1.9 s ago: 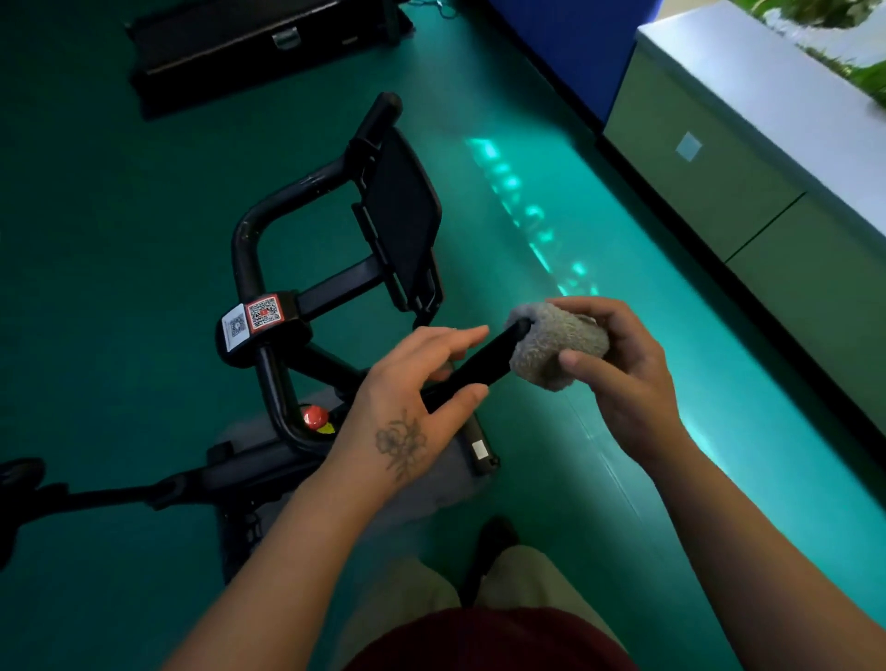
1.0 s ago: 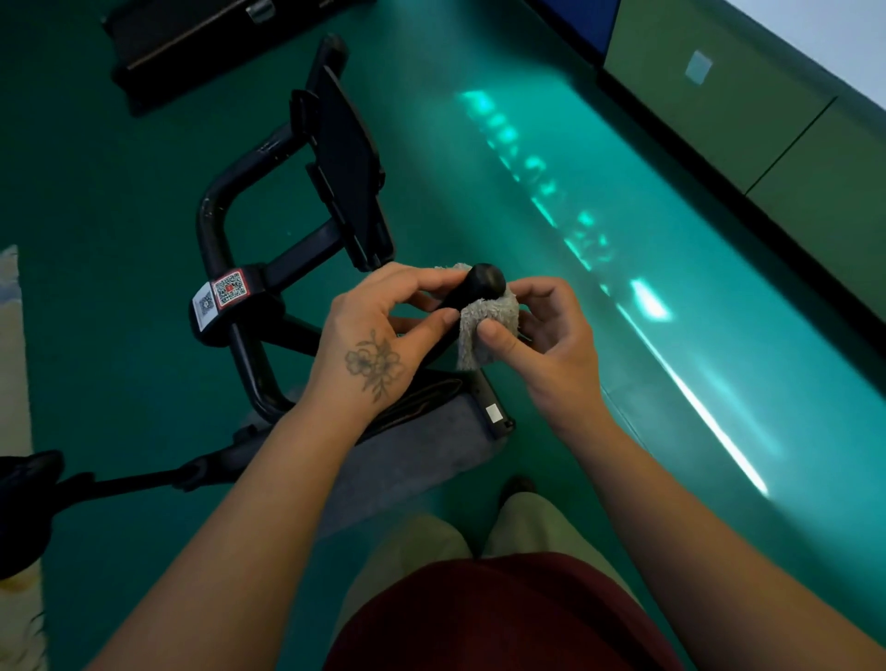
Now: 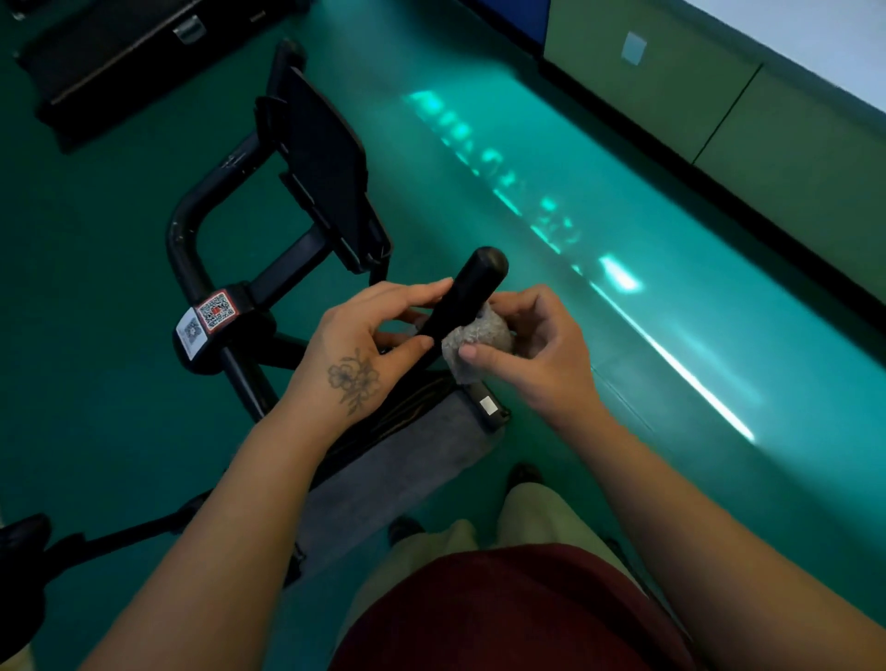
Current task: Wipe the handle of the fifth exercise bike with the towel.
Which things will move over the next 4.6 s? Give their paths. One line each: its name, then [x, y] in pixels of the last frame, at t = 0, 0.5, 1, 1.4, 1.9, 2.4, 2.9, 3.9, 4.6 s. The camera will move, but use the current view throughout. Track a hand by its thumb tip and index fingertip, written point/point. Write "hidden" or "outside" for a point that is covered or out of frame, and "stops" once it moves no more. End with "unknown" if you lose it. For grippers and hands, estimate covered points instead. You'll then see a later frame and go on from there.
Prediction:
small gray towel: [478, 342] [459, 351] [451, 356] [491, 328] [468, 338] [442, 359] [448, 352] [444, 360] [443, 348]
left hand: [427, 342]/[446, 284] [426, 350]/[442, 289] [422, 352]/[438, 293] [409, 364]/[425, 320] [396, 381]/[409, 340] [387, 375]/[396, 333] [293, 347]/[288, 312] [289, 372]/[289, 334] [290, 373]/[290, 333]
right hand: [465, 347]/[502, 318] [448, 357]/[492, 332] [437, 358]/[476, 335] [479, 327]/[523, 304] [458, 337]/[497, 316] [430, 363]/[466, 348] [436, 355]/[473, 339] [433, 354]/[474, 345] [429, 345]/[480, 339]

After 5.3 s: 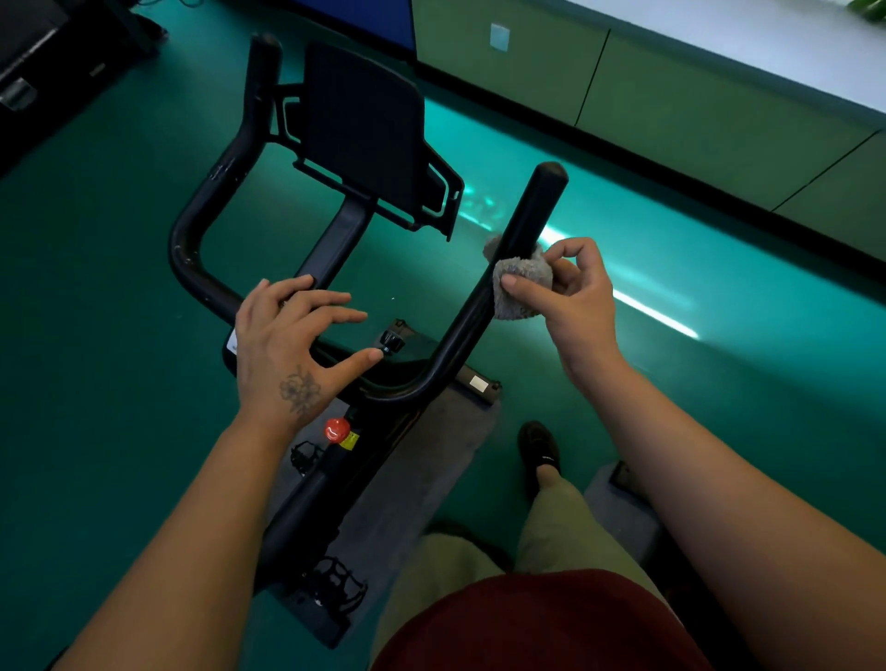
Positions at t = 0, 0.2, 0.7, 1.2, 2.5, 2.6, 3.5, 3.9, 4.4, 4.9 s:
small gray towel: [519, 284] [499, 317] [502, 315] [503, 318] [484, 345] [478, 352] [427, 414] [415, 419] [406, 429] [399, 423]
left hand: [378, 348]/[357, 316] [378, 352]/[358, 318] [380, 342]/[358, 313] [377, 350]/[356, 313] [369, 369]/[360, 340] [369, 369]/[358, 339] [366, 387]/[359, 347] [362, 402]/[357, 348] [343, 406]/[333, 361] [409, 474]/[397, 427]
right hand: [504, 279]/[547, 263] [479, 317]/[519, 302] [491, 310]/[522, 298] [486, 309]/[523, 302] [467, 334]/[507, 334] [461, 339]/[501, 339] [408, 403]/[453, 408] [394, 409]/[444, 413] [385, 431]/[438, 421] [400, 449]/[439, 421]

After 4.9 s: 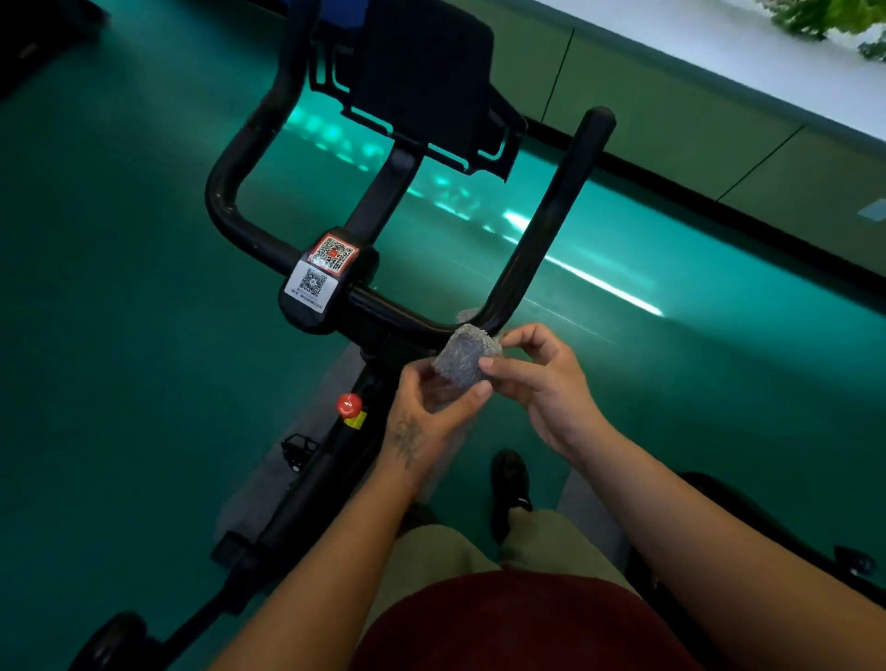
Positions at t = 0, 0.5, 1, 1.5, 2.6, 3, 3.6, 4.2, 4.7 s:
small gray towel: [467, 354] [469, 359] [456, 358] [438, 360] [453, 360] [414, 355] [393, 344] [373, 335] [371, 334]
left hand: [488, 395]/[452, 367] [503, 357]/[467, 349] [484, 353]/[450, 348] [433, 354]/[422, 352] [451, 350]/[438, 348] [408, 342]/[401, 340] [387, 327]/[381, 327] [373, 316]/[359, 322] [375, 310]/[361, 317]
right hand: [474, 375]/[506, 349] [536, 376]/[527, 333] [553, 255]/[545, 216] [519, 298]/[513, 261] stops

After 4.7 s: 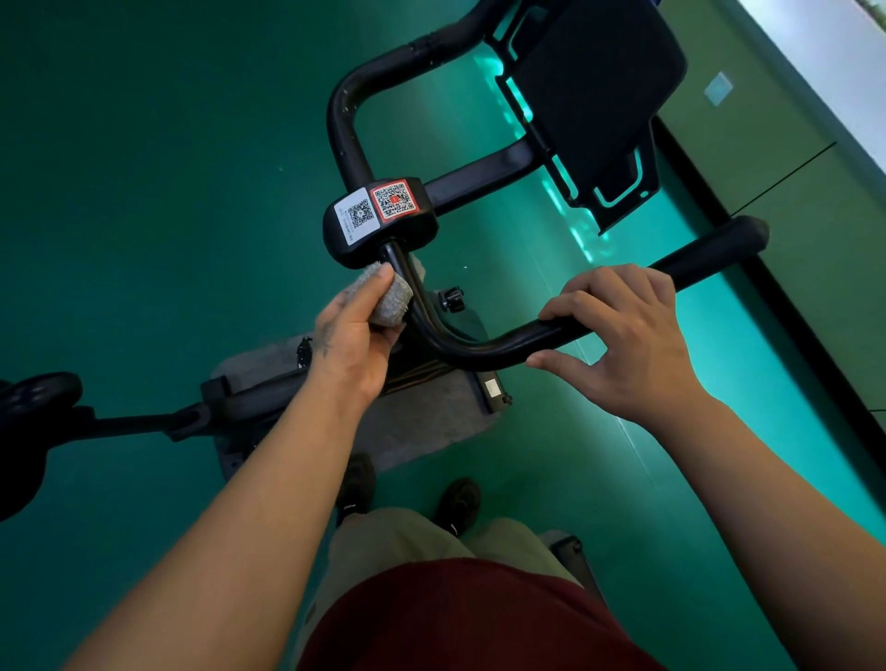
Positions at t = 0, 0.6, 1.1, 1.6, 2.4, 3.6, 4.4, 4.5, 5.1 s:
small gray towel: [385, 295] [397, 317] [369, 311] [425, 302] [434, 248] [458, 306] [514, 304] [526, 300] [575, 292]
left hand: [397, 274]/[391, 275] [403, 299]/[398, 299] [378, 289]/[362, 284] [420, 290]/[413, 266] [392, 290]/[383, 211] [409, 308]/[384, 213] [429, 310]/[401, 228] [441, 329]/[417, 243] [453, 338]/[430, 267]
right hand: [528, 346]/[554, 316] [525, 347]/[552, 316] [515, 358]/[536, 312] [395, 351]/[435, 255] [416, 254]/[452, 229] [447, 320]/[433, 295] [508, 331]/[488, 306] [518, 326]/[499, 299] [560, 315]/[551, 280]

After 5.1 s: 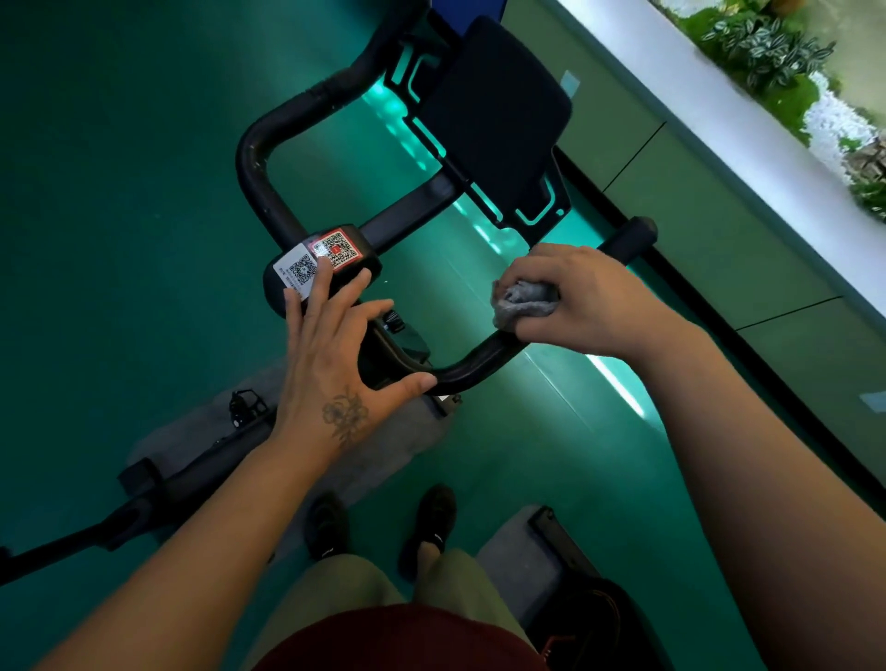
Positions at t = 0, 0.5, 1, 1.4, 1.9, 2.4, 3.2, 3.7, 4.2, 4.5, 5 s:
small gray towel: [523, 304] [531, 289] [532, 303] [623, 238] [613, 262] [553, 310] [414, 387] [334, 295] [390, 356] [433, 391] [391, 401]
left hand: [427, 369]/[386, 306] [428, 370]/[386, 307] [428, 370]/[389, 308] [425, 371]/[386, 310] [428, 376]/[391, 309] [417, 381]/[384, 314] [384, 378]/[355, 302] [361, 370]/[289, 271] [369, 381]/[309, 292] [389, 398]/[343, 307] [380, 448]/[355, 362]
right hand: [516, 326]/[500, 297] [522, 311]/[538, 280] [527, 325]/[542, 296] [619, 259]/[637, 224] [605, 279]/[619, 241] [537, 325]/[545, 290] [403, 401]/[410, 362] [349, 314]/[317, 278] [394, 369]/[368, 353] [433, 401]/[410, 398] [390, 427]/[385, 367]

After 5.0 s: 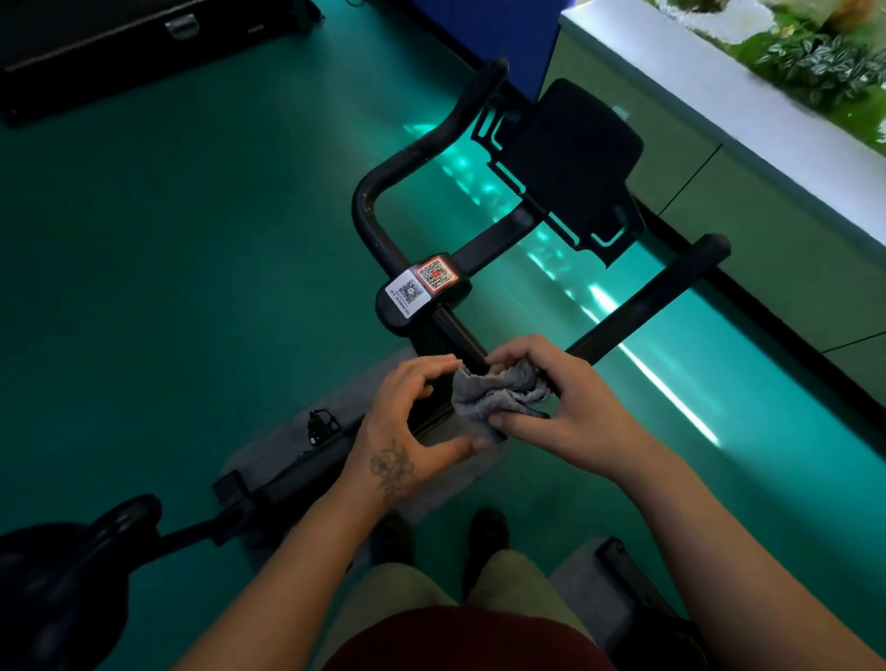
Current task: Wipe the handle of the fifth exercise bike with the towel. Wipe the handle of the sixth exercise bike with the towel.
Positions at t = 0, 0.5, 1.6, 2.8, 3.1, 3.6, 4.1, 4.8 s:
small gray towel: [496, 396] [422, 445] outside outside outside outside outside outside
left hand: [486, 437]/[461, 365] [421, 470]/[391, 444] outside outside outside outside outside outside
right hand: [495, 419]/[492, 367] [428, 453]/[413, 420] outside outside outside outside outside outside

